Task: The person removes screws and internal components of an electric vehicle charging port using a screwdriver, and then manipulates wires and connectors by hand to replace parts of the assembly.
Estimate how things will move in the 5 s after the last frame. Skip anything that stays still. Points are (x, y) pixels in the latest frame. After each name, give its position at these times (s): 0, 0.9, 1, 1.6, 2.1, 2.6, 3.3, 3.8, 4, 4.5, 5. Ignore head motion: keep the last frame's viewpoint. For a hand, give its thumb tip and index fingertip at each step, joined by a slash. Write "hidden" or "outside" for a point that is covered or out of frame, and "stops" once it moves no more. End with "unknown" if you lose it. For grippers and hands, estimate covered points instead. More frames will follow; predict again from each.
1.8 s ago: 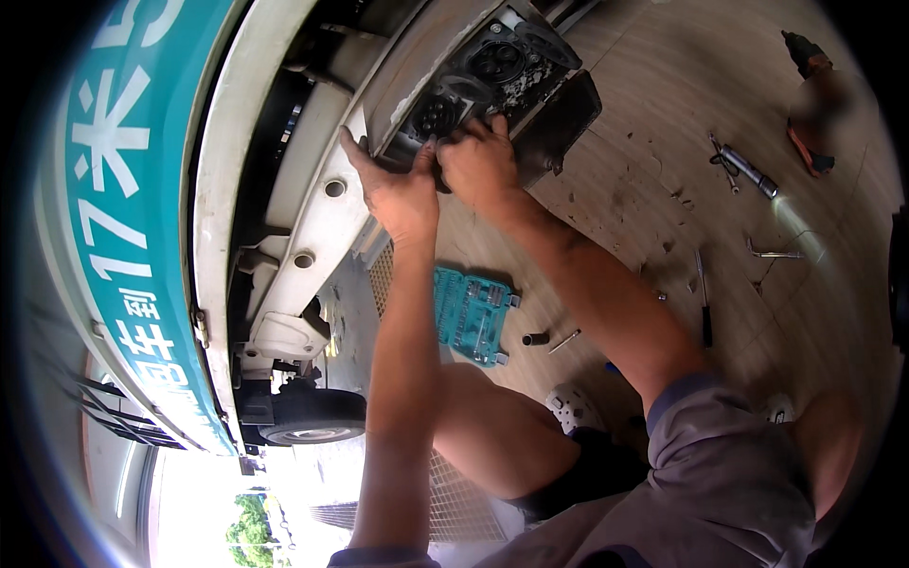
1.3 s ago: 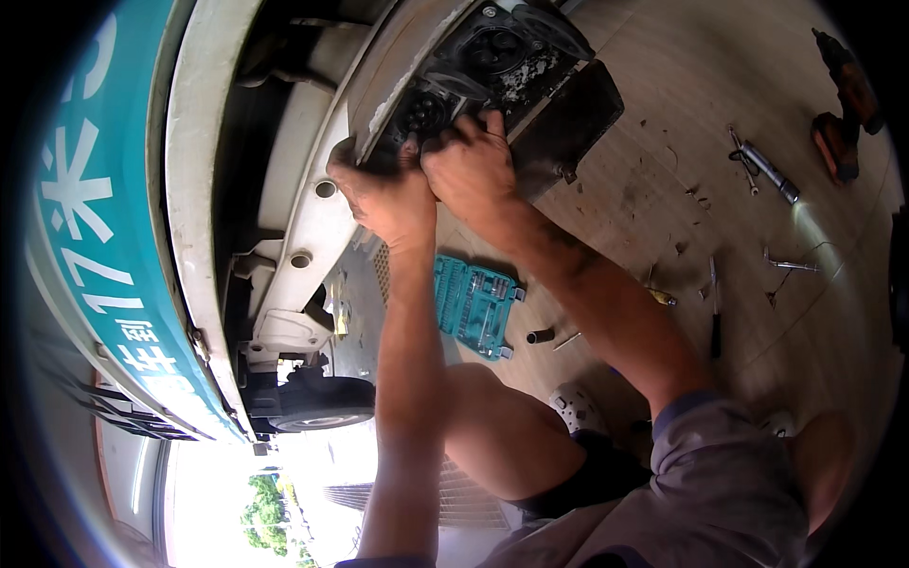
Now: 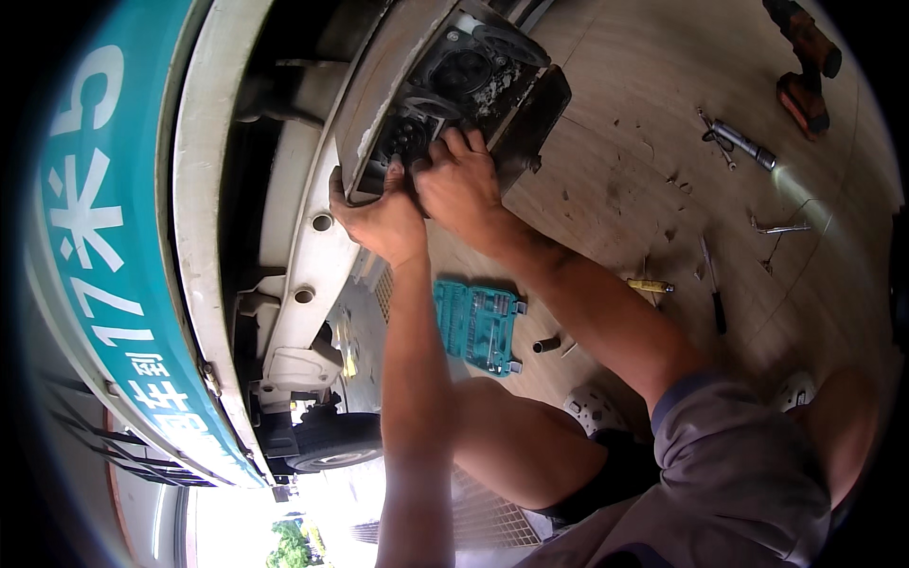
yellow-handled screwdriver: (641, 284) (641, 284) (641, 284) (641, 284) (641, 284) (641, 284) (641, 284) (641, 284) (641, 284) (624, 296) (629, 286)
left hand: (400, 161)/(337, 175) (397, 166)/(338, 177) (400, 166)/(341, 177) (398, 162)/(340, 174) (397, 165)/(336, 176) (393, 146)/(329, 179) (389, 131)/(342, 141) unknown
right hand: (424, 177)/(429, 171) (427, 181)/(432, 172) (428, 181)/(431, 172) (425, 174)/(431, 172) (421, 177)/(427, 174) (408, 175)/(420, 175) (728, 245)/(739, 238) (669, 348)/(682, 337) (637, 378)/(649, 361) (660, 299)/(656, 280) (624, 306)/(627, 279)

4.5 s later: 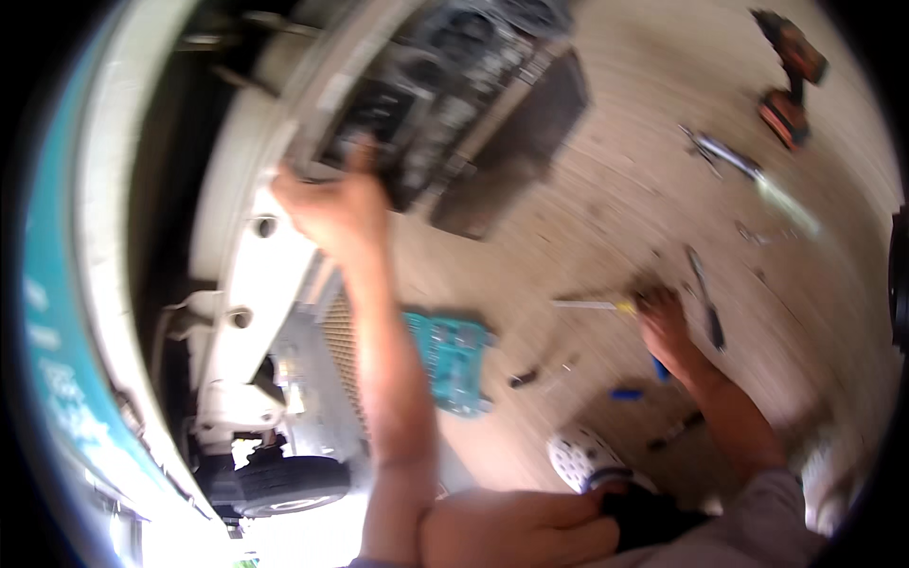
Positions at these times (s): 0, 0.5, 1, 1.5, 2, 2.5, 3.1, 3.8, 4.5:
yellow-handled screwdriver: (619, 307) (653, 253) (498, 240) (482, 238) (471, 208) (456, 229) (452, 232) (448, 237) (462, 219)
left hand: (353, 143)/(275, 158) (334, 142)/(273, 145) (333, 149)/(274, 151) (342, 147)/(278, 147) (344, 147)/(278, 144) (344, 150)/(278, 144) (349, 148)/(280, 139) (442, 188)/(468, 189) (435, 167)/(445, 162)
right hand: (636, 314)/(631, 295) (635, 313)/(636, 280) (507, 296)/(512, 252) (501, 298)/(504, 245) (536, 283)/(502, 220) (497, 243)/(495, 250) (494, 228)/(496, 243) (505, 235)/(496, 228) (514, 244)/(535, 201)

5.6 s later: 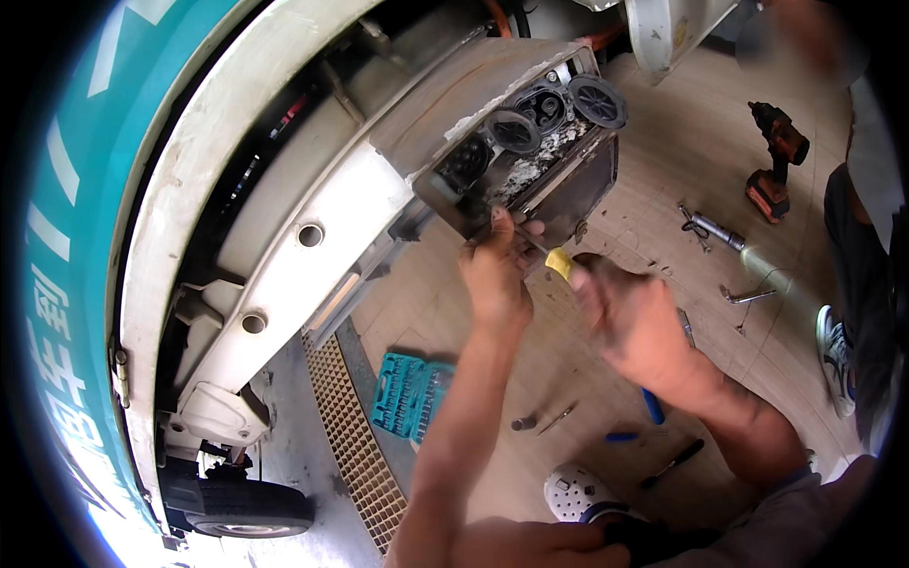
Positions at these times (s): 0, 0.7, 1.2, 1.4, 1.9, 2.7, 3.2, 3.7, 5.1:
yellow-handled screwdriver: (554, 257) (540, 262) (543, 259) (536, 259) (537, 263) (537, 269) (537, 264) (547, 259) (556, 184)
left hand: (503, 209)/(510, 210) (484, 209)/(504, 210) (480, 211)/(503, 216) (481, 212)/(500, 214) (479, 213)/(493, 215) (482, 217)/(499, 223) (487, 213)/(502, 220) (495, 212)/(504, 215) (496, 145)/(504, 139)
right hand: (576, 286)/(589, 272) (568, 279)/(558, 309) (569, 280)/(571, 290) (570, 284)/(565, 288) (570, 288)/(573, 283) (564, 311)/(568, 281) (556, 291)/(567, 269) (574, 266)/(576, 282) (607, 227)/(599, 195)

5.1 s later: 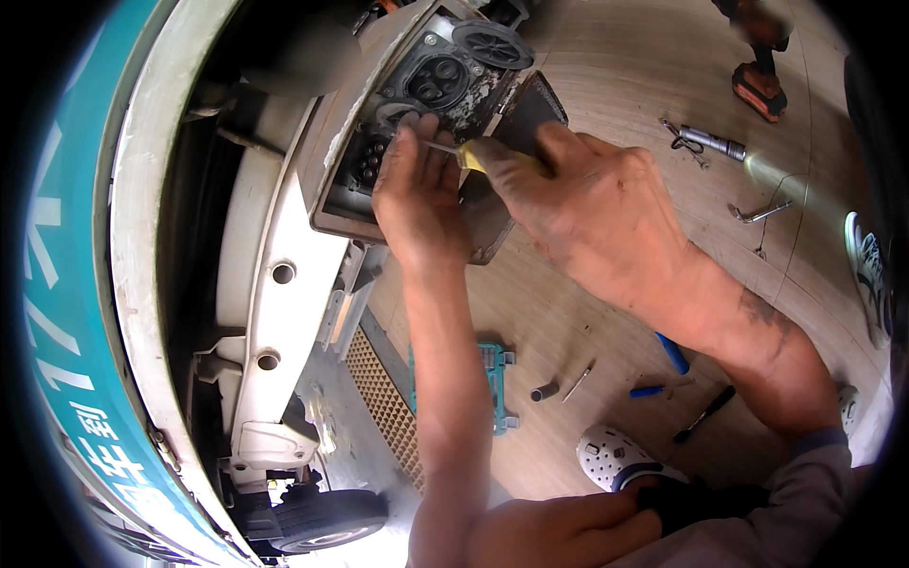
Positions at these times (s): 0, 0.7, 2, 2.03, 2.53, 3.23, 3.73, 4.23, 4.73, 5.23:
yellow-handled screwdriver: (467, 155) (471, 133) (463, 114) (462, 114) (474, 130) (459, 136) (492, 190) (495, 228) (501, 229) (487, 239)
left hand: (397, 134)/(412, 121) (412, 116)/(441, 105) (401, 100)/(433, 89) (400, 100)/(433, 88) (405, 114)/(436, 101) (419, 128)/(449, 119) (437, 169)/(453, 163) (442, 206)/(457, 195) (440, 201)/(451, 189) (429, 204)/(446, 194)
right hand: (530, 192)/(510, 156) (514, 147)/(510, 127) (497, 149)/(497, 114) (487, 149)/(510, 121) (547, 161)/(522, 117) (474, 138)/(516, 141) (549, 236)/(548, 199) (546, 263)/(523, 221) (538, 264)/(512, 220) (538, 278)/(525, 248)

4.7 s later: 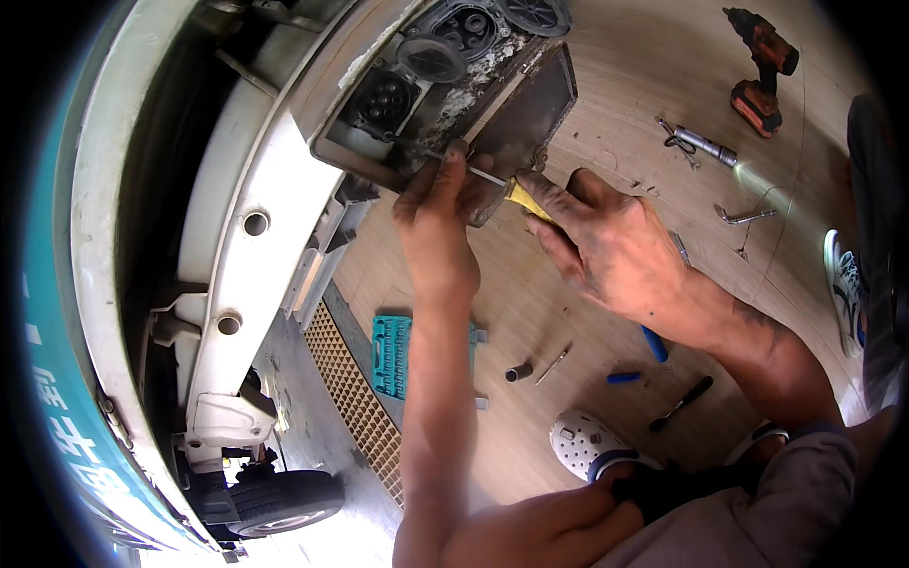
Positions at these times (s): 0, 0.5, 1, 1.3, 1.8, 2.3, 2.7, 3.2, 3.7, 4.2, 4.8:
yellow-handled screwdriver: (514, 190) (494, 198) (471, 192) (502, 186) (533, 160) (589, 165) (572, 158) (567, 166) (561, 176) (727, 265) (731, 302)
left hand: (452, 153)/(462, 145) (439, 155)/(456, 149) (446, 157)/(459, 150) (440, 156)/(455, 149) (429, 161)/(448, 158) (413, 170)/(430, 174) (401, 169)/(427, 176) (405, 168)/(436, 172) (402, 174)/(433, 172) (615, 248)/(609, 236) (636, 250)/(633, 242)
right hand: (549, 230)/(529, 181) (552, 243)/(542, 209) (528, 217)/(530, 195) (528, 190)/(513, 205) (520, 234)/(525, 223) (490, 245)/(492, 222) (486, 250)/(486, 227) (466, 235)/(480, 225) (473, 226)/(478, 238) (713, 294)/(716, 273) (724, 320)/(737, 307)

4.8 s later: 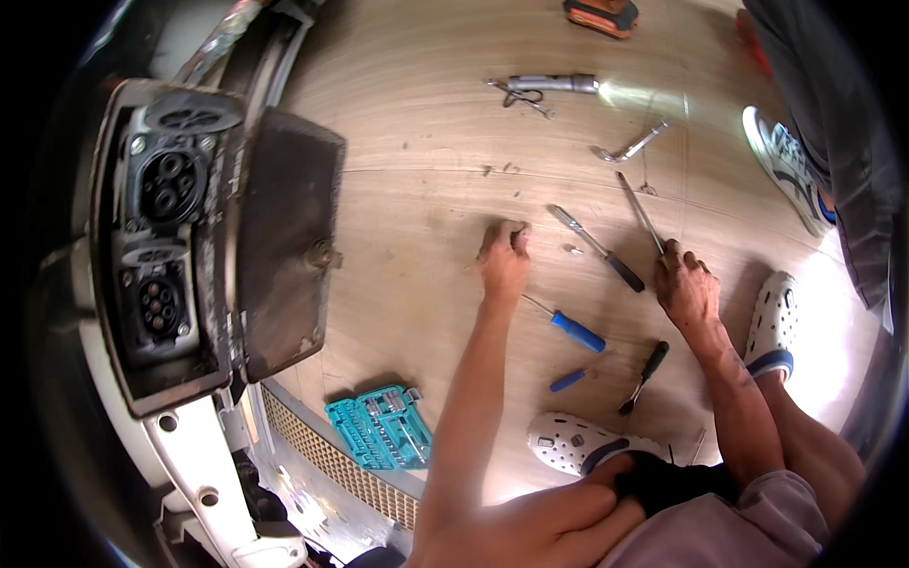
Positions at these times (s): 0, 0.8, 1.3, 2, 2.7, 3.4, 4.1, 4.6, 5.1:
yellow-handled screwdriver: (659, 248) (640, 273) (640, 273) (640, 273) (640, 273) (640, 273) (640, 273) (640, 273) hidden
small metal screw: (523, 229) (376, 387) (370, 406) (285, 467) (142, 432) hidden hidden hidden hidden
left hand: (527, 233)/(521, 225) (424, 362)/(443, 348) (406, 374)/(437, 375) (338, 411)/(361, 398) (367, 416)/(375, 390) (465, 391)/(478, 381) (495, 376)/(508, 359) (496, 361)/(512, 343) (543, 377)/(530, 345)
right hand: (660, 264)/(670, 241) (442, 366)/(438, 352) (437, 390)/(419, 375) (369, 415)/(357, 400) (181, 392)/(178, 376) (166, 338)/(168, 327) (167, 336)/(157, 324) (188, 310)/(166, 299) (143, 313)/(141, 299)

